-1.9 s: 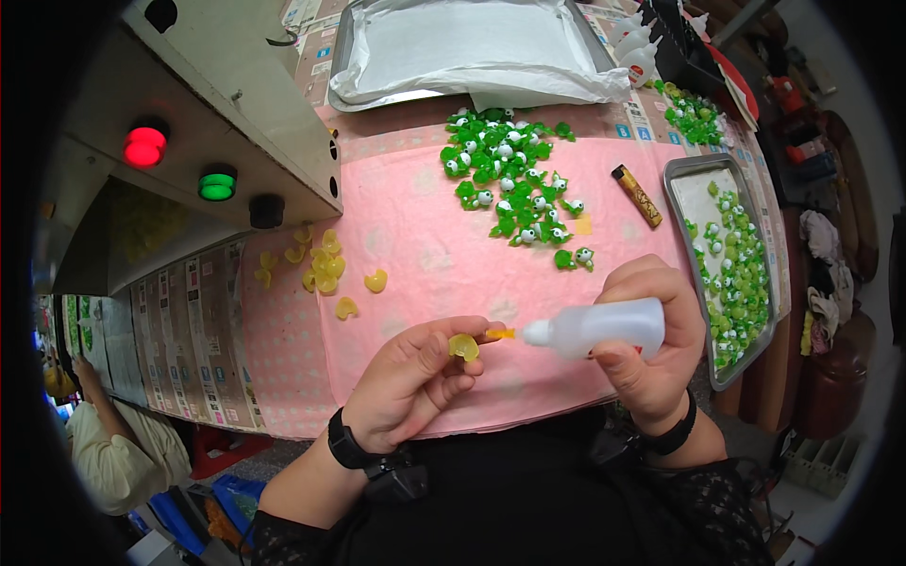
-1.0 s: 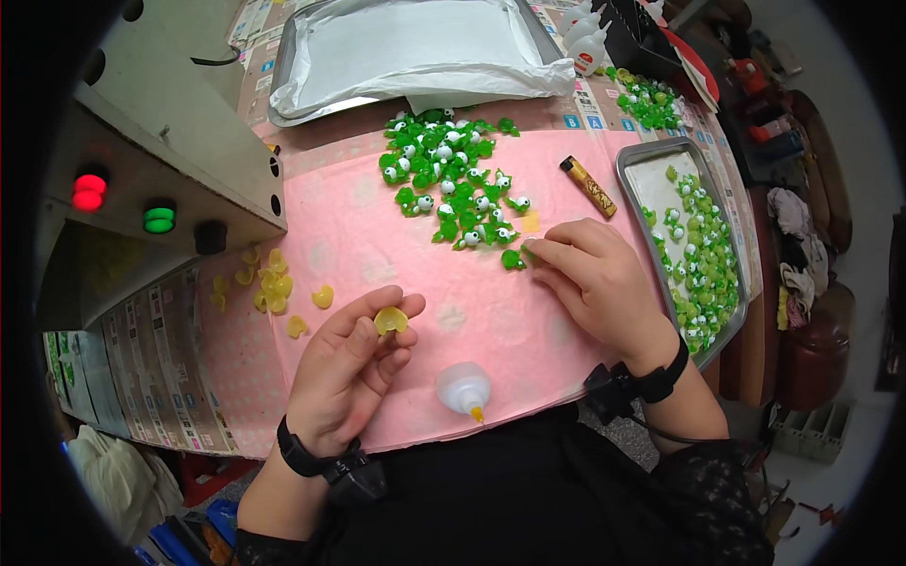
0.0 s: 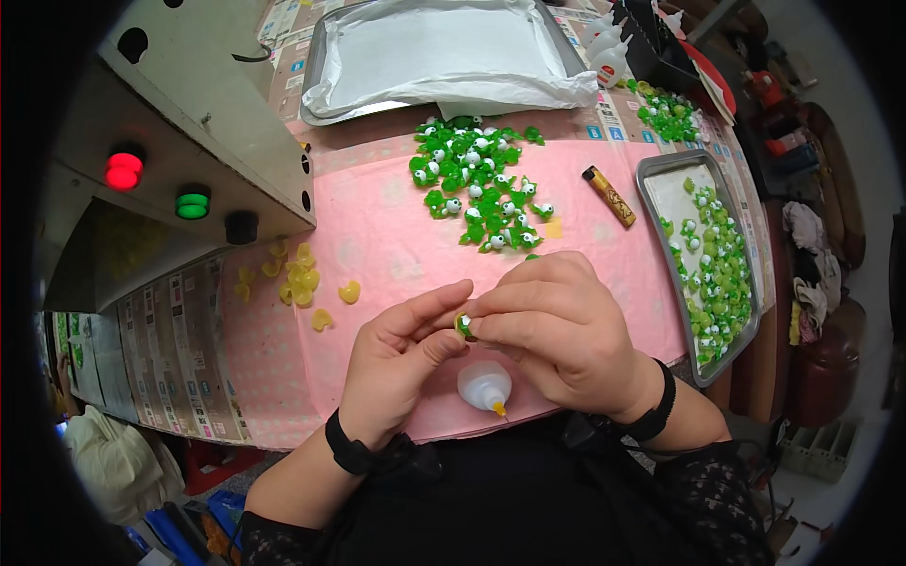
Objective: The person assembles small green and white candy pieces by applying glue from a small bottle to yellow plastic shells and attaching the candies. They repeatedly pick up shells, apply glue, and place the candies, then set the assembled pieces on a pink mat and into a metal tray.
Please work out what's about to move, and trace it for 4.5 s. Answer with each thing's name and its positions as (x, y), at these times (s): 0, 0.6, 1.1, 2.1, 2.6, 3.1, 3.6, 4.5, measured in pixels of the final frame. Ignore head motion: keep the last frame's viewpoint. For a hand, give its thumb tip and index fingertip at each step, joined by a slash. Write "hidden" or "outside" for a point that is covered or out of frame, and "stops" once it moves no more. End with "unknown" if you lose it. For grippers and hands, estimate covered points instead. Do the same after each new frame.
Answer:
yellow plastic shell: (462, 325) (459, 328) (463, 313) (475, 348) (476, 350) (478, 351) (478, 352) (473, 315)
green and white turtle-shaped piece: (466, 325) (462, 325) (465, 309) (475, 342) (476, 345) (478, 347) (478, 346) (473, 309)
left hand: (456, 334)/(459, 285) (455, 331)/(459, 281) (448, 300)/(456, 262) (465, 355)/(456, 345) (465, 358)/(456, 348) (466, 359)/(459, 350) (465, 360)/(459, 351) (354, 313)/(352, 289)
right hand: (500, 342)/(490, 329) (502, 349)/(490, 329) (484, 327)/(479, 299) (483, 358)/(487, 342) (481, 361)/(488, 343) (491, 363)/(489, 346) unknown

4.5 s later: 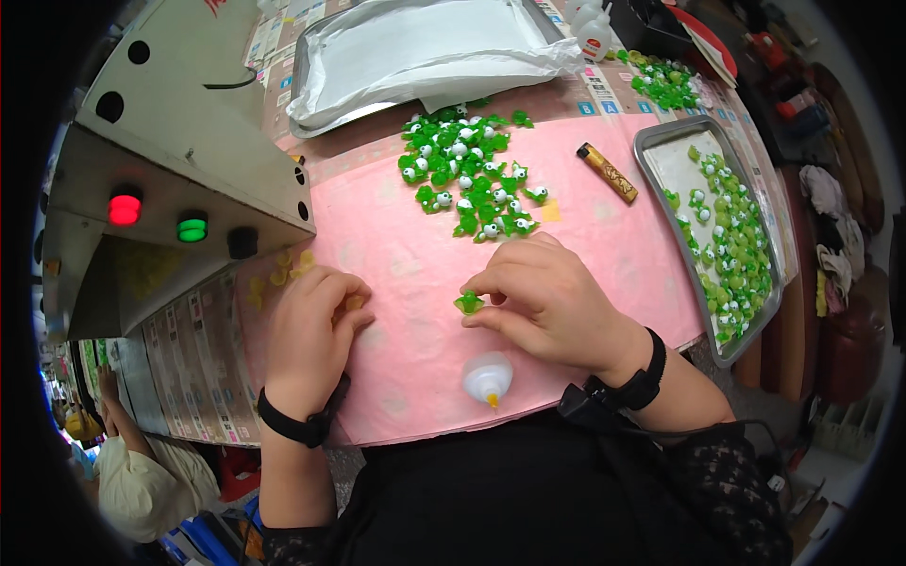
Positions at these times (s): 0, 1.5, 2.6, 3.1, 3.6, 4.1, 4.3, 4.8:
white glue bottle with orange nozzle: (487, 378) (487, 378) (565, 321) (532, 347) (533, 341) (541, 342) (541, 337) (526, 330)
yellow plastic shell: (354, 301) (390, 340) (437, 340) stops
left hand: (358, 314)/(353, 291) (380, 336)/(391, 321) (410, 341)/(440, 309) (409, 342)/(442, 314) (410, 342)/(443, 317) (410, 337)/(451, 317) (411, 329)/(461, 321) (411, 329)/(460, 321)
right hand: (478, 320)/(478, 295) (676, 222)/(685, 198) (542, 360)/(575, 292) (511, 371)/(540, 319) (512, 363)/(542, 315) (521, 361)/(550, 317) (518, 358)/(549, 314) (510, 352)/(535, 307)

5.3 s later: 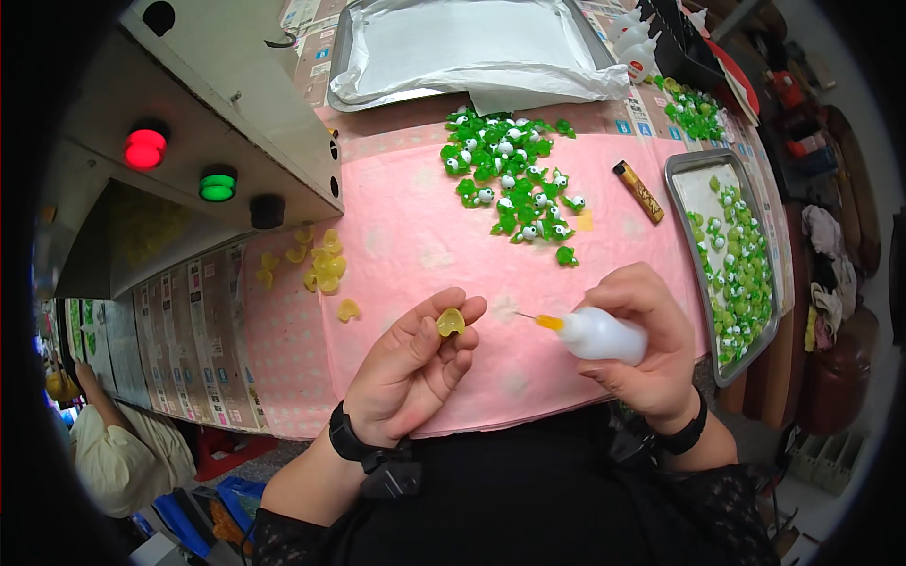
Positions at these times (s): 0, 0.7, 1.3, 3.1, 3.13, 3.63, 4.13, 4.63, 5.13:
white glue bottle with orange nozzle: (600, 335) (512, 383) stops
yellow plastic shell: (450, 323) (457, 308) (472, 295) (497, 293) (496, 293) (508, 305) (504, 325) (508, 334) (511, 337)
green and white turtle-shaped piece: (566, 256) (567, 257) hidden (496, 289) (495, 290) (508, 298) (504, 320) (507, 331) (510, 334)
left hand: (423, 323)/(455, 290) (424, 307)/(460, 274) (441, 288)/(475, 265) (485, 301)/(495, 264) (483, 299)/(494, 262) (486, 311)/(473, 280) (496, 330)/(486, 317) (500, 340)/(490, 327) (501, 342)/(494, 333)
right hand: (580, 367)/(591, 307) (582, 280)/(580, 261) (584, 274)/(584, 263) (514, 327)/(513, 307) (512, 326)/(511, 307) (510, 319)/(513, 291) (516, 337)/(518, 319) (528, 341)/(523, 324) (528, 345)/(523, 329)

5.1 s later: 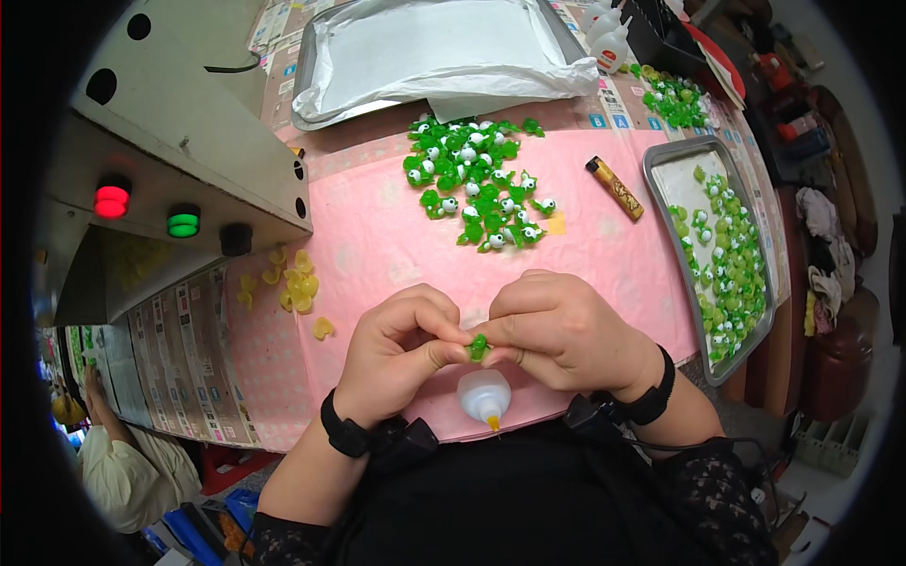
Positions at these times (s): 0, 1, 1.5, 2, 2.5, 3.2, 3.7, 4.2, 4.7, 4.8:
white glue bottle with orange nozzle: (484, 395) (484, 395) (484, 395) (484, 395) (484, 395) (484, 400) (562, 311) (563, 365) (535, 375) (532, 375)
yellow plastic shell: (478, 351) (476, 349) (475, 346) (474, 320) hidden hidden hidden hidden hidden hidden
yellow plastic shell: (323, 328) (323, 328) (323, 328) (323, 328) (321, 320) (427, 364) (456, 351) (436, 348) stops
green and white turtle-shaped piece: (478, 347) (476, 343) (475, 341) (474, 314) (682, 228) hidden hidden hidden hidden hidden
left hand: (469, 356)/(460, 347) (468, 354)/(460, 342) (468, 352)/(459, 338) (465, 328)/(460, 302) (326, 334)/(323, 318) (419, 360)/(431, 342) (443, 357)/(460, 322) (404, 347)/(439, 318) unknown
right hand: (496, 358)/(489, 342) (497, 355)/(482, 338) (496, 353)/(489, 337) (487, 333)/(482, 309) (683, 244)/(688, 223) (500, 405)/(473, 376) (542, 344)/(555, 277) (533, 402)/(572, 332) (508, 399)/(538, 345) (506, 397)/(536, 344)

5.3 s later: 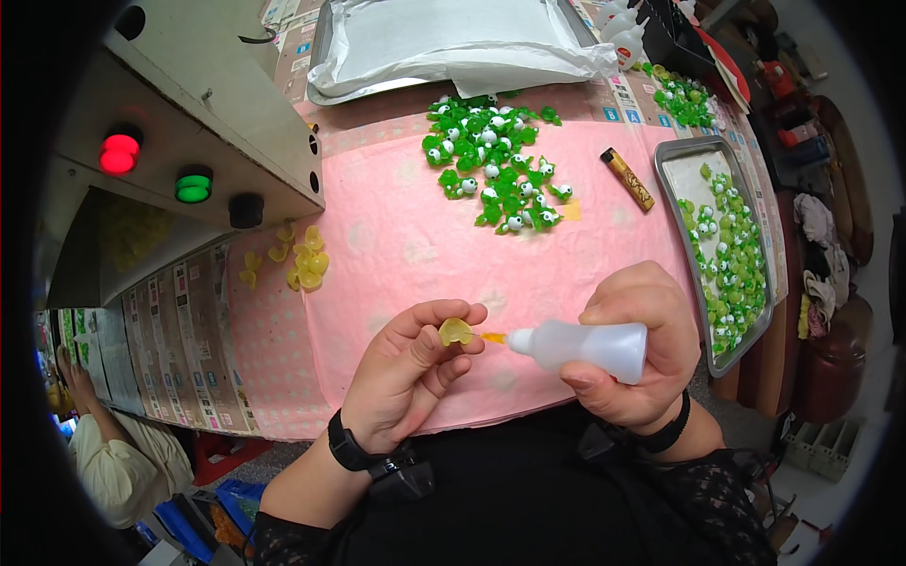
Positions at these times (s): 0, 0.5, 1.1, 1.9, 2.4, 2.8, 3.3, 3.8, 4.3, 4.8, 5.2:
white glue bottle with orange nozzle: (583, 348) (579, 340) (604, 318) (581, 316) (490, 385) stops
yellow plastic shell: (454, 333) (456, 336) (457, 334) (448, 329) (417, 304) (417, 305) (419, 306) (426, 305) (471, 311) (474, 316) (471, 307)
green and white turtle-shaped piece: hidden hidden hidden hidden hidden hidden (541, 294) (549, 298) (530, 298) (480, 316) (472, 305)
left hand: (423, 329)/(459, 304) (423, 321)/(471, 312) (423, 318)/(469, 308) (415, 319)/(455, 301) (385, 299)/(414, 275) (385, 301)/(416, 274) (385, 299)/(421, 278) (393, 297)/(429, 276) (452, 311)/(472, 279) (466, 321)/(475, 275) (462, 309)/(469, 270)
right hand: (551, 370)/(592, 317) (553, 359)/(588, 311) (590, 337)/(612, 287) (566, 347)/(575, 284) (545, 331)/(537, 296) (545, 245)/(537, 232) (564, 292)/(557, 272) (555, 308)/(547, 291) (545, 309)/(537, 288) (501, 331)/(502, 315) (494, 328)/(498, 314)

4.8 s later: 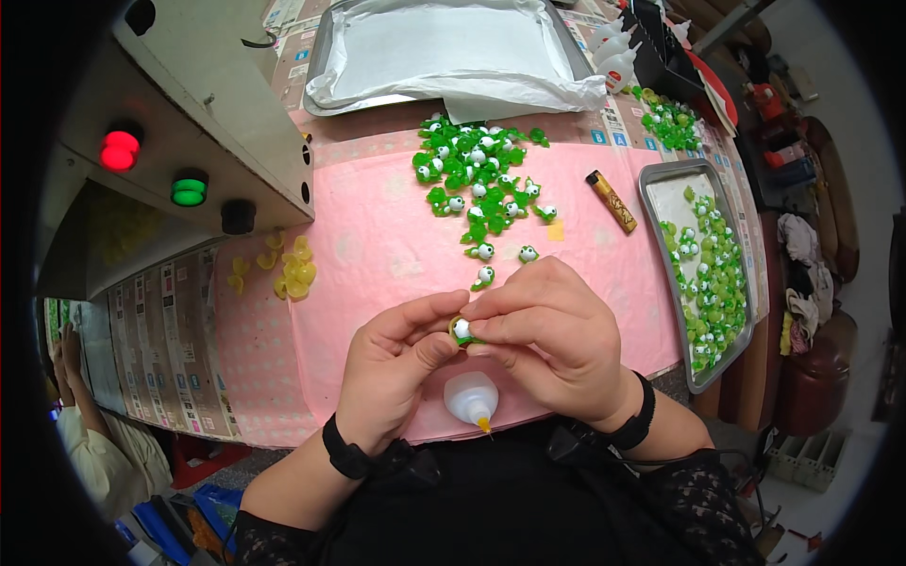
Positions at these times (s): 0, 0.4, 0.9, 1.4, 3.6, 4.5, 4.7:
yellow plastic shell: (457, 331) (454, 322) (466, 336) (471, 358) stops
green and white turtle-shaped piece: (463, 331) (455, 320) (466, 329) (471, 353) stops
left hand: (449, 336)/(459, 291) (446, 323)/(453, 286) (444, 340)/(432, 305) (456, 360)/(449, 350) (463, 366)/(454, 355) (463, 362)/(449, 334) (463, 361)/(449, 334)
right hand: (483, 346)/(485, 331) (476, 343)/(481, 330) (473, 349)/(471, 318) (477, 370)/(484, 348) (489, 364)/(486, 352) (474, 372)/(482, 353) (474, 371)/(480, 352)

